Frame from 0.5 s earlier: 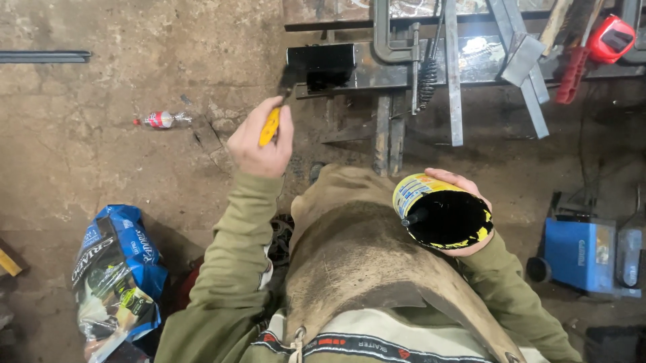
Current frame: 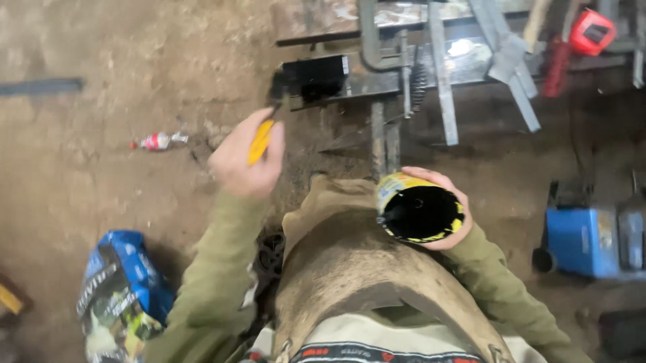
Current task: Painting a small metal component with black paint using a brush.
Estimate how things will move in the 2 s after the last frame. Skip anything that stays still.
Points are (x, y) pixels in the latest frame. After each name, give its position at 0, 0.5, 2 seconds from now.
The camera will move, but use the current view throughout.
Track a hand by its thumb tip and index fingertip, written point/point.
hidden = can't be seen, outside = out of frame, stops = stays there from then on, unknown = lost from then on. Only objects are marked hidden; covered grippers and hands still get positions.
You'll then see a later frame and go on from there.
yellow-handled paintbrush: (270, 118) (258, 186) (213, 68)
yellow can of black paint: (420, 209) (412, 206) (397, 211)
left hand: (275, 123)/(266, 108) (243, 190)/(245, 173) (191, 62)/(204, 68)
right hand: (399, 231)/(405, 176) (396, 229)/(410, 166) (369, 228)/(385, 175)

